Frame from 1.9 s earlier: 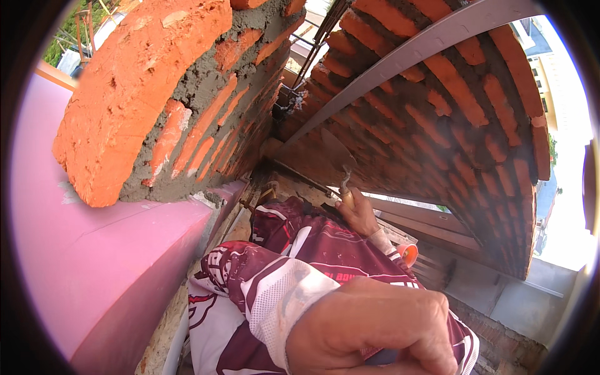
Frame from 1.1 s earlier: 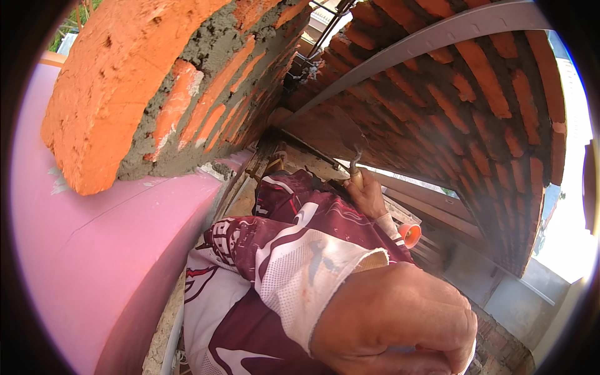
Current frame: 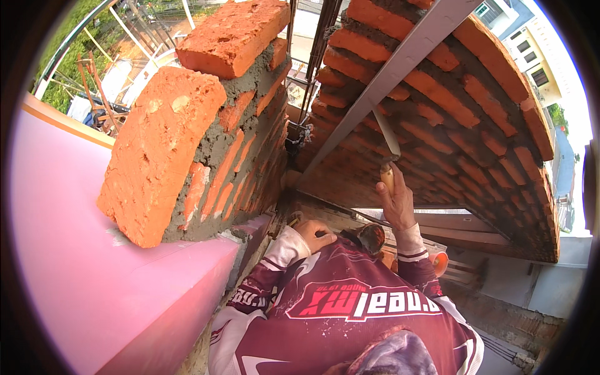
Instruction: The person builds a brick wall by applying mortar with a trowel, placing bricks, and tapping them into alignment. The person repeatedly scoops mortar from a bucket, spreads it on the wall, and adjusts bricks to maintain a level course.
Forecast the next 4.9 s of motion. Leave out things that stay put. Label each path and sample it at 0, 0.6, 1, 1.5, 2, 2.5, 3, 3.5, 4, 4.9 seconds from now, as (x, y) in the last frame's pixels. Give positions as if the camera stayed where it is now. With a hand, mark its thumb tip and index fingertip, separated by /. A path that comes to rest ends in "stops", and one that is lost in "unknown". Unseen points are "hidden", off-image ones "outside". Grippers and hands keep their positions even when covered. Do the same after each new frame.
pointed steel trowel with wooden handle: (391, 150) (368, 126) (360, 121) (359, 168) (341, 164) (368, 168) (411, 171) (404, 164) (401, 165) (399, 171)
left hand: (335, 241)/(332, 234) (331, 228)/(329, 218) (324, 225)/(321, 216) (332, 222)/(328, 215) (344, 206)/(341, 191) (342, 209)/(337, 194) (297, 219)/(290, 214) (281, 252)/(274, 253) (284, 241)/(282, 241) (283, 231)/(280, 228)
right hand: (378, 184)/(390, 165) (351, 170)/(366, 147) (338, 164)/(353, 142) (349, 200)/(356, 188) (335, 193)/(340, 182) (364, 191)/(367, 184) (406, 186)/(409, 183) (404, 175)/(410, 172) (397, 175)/(404, 167) (399, 180)/(392, 188)

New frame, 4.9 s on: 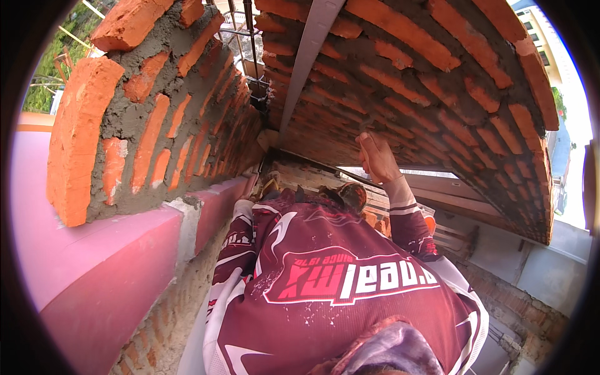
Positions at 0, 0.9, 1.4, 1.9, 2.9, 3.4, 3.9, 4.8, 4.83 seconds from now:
pointed steel trowel with wooden handle: (366, 125) (368, 124) (375, 133) (367, 132) (365, 122) (388, 132) (376, 126) (361, 121) (360, 121)
left hand: (257, 193)/(254, 191) outside outside unknown
right hand: (365, 135)/(359, 144) (363, 148)/(366, 137) (377, 147)/(379, 135) (372, 145)/(373, 136) (369, 139)/(368, 131) (382, 157)/(391, 138) (368, 143)/(376, 122) (356, 133)/(361, 118) (357, 132)/(362, 116)

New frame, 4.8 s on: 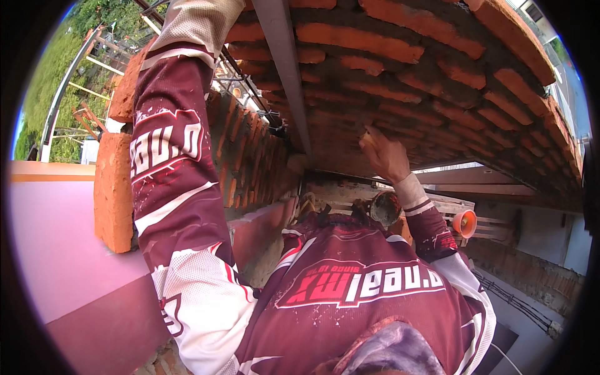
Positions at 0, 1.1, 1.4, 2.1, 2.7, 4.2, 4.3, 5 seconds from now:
pointed steel trowel with wooden handle: (364, 129) (330, 127) (293, 100) (362, 129) (363, 130) (346, 171) (339, 169) (350, 176)
left hand: outside outside outside outside outside (332, 193)/(328, 184) (335, 193)/(331, 184) (346, 188)/(352, 186)
right hand: (362, 141)/(365, 125) (332, 147)/(338, 128) (297, 130)/(303, 112) (359, 148)/(366, 135) (362, 146)/(368, 135) (347, 190)/(355, 183) (338, 188)/(348, 178) (349, 196)/(357, 183)

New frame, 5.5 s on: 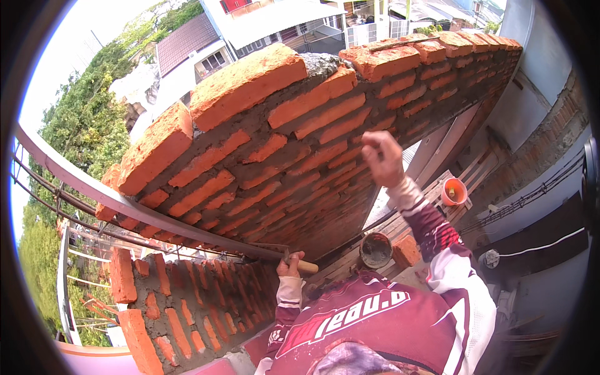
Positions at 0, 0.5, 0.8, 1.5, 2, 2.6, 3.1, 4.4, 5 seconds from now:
pointed steel trowel with wooden handle: (286, 257) (285, 265) (258, 264) (243, 270) (238, 276) (238, 275) (245, 274) (246, 281) (247, 283)
short thin steel rebar rod: (396, 44) (392, 42) (370, 15) (137, 128) (114, 171) (113, 172) (114, 170) (108, 181) (110, 182)
left hand: (294, 255)/(296, 254) (298, 266)/(300, 268) (284, 262)/(275, 261) (260, 258)/(265, 261) (254, 269)/(260, 270) (254, 270)/(260, 271) (258, 267)/(266, 268) (260, 273)/(266, 274) (261, 276)/(267, 277)
right hand: (366, 150)/(367, 138) (414, 38)/(412, 35) (404, 33)/(397, 24) (160, 106)/(162, 101) (122, 155)/(127, 144) (127, 151)/(131, 147) (130, 150)/(133, 143) (131, 154)/(132, 150) (138, 150)/(136, 145)

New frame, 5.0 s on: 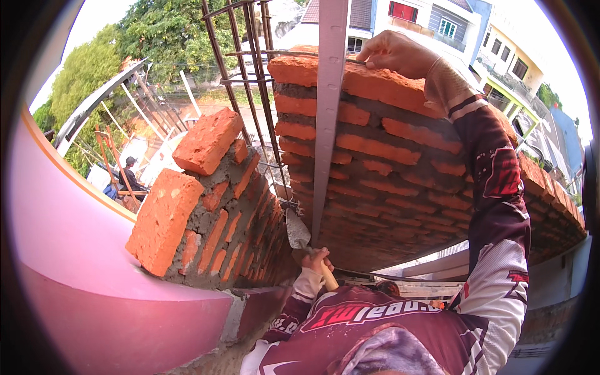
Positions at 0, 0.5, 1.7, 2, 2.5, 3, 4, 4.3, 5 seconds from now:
pointed steel trowel with wooden handle: (305, 245) (307, 244) (533, 201) (525, 157) (519, 157) (518, 162) (545, 175) (536, 171) (527, 169)
short thin steel rebar rod: (306, 54) (329, 58) stops
left hand: (325, 248)/(326, 252) (329, 250)/(330, 254) (408, 266)/(408, 259) (398, 268)/(398, 264) (398, 272)/(399, 267) (382, 269)/(382, 263) (381, 272)/(381, 266) (393, 269)/(393, 261) (496, 202)/(498, 172)
right hand: (366, 65)/(360, 58) (389, 56)/(384, 41) (516, 235)/(531, 216) (537, 195)/(538, 174) (532, 193)/(532, 165) (532, 199)/(532, 170) (544, 199)/(542, 202) (544, 181)/(543, 190) (536, 176)/(532, 181)

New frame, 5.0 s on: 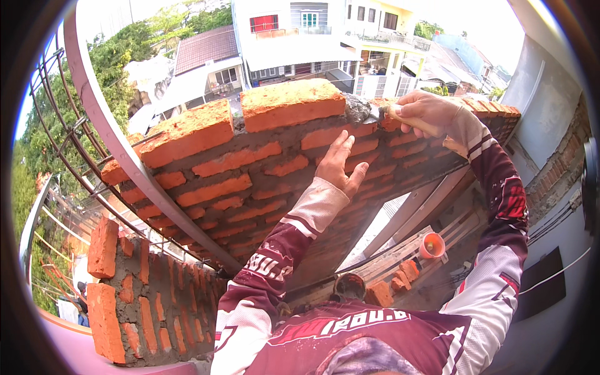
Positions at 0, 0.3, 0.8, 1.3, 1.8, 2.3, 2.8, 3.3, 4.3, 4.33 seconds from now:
pointed steel trowel with wooden handle: (382, 112) (384, 118) (352, 84) (259, 85) (249, 82) (277, 96) (283, 96) (266, 112) (276, 106) (277, 107)
left hand: (363, 166)/(350, 136) (376, 157)/(360, 125) (325, 152)/(317, 126) (222, 183)/(213, 165) (228, 186)/(220, 171) (243, 220)/(236, 208) (257, 237)/(255, 227) (267, 248)/(266, 240) (270, 262)/(270, 254) (268, 262)/(269, 254)
right hand: (398, 111)/(398, 119) (411, 115)/(406, 125) (400, 73)/(377, 67) (272, 72)/(273, 69) (270, 78)/(270, 70) (315, 136)/(304, 104) (328, 140)/(307, 115) (327, 116)/(295, 98) (326, 141)/(306, 114) (328, 141)/(304, 114)

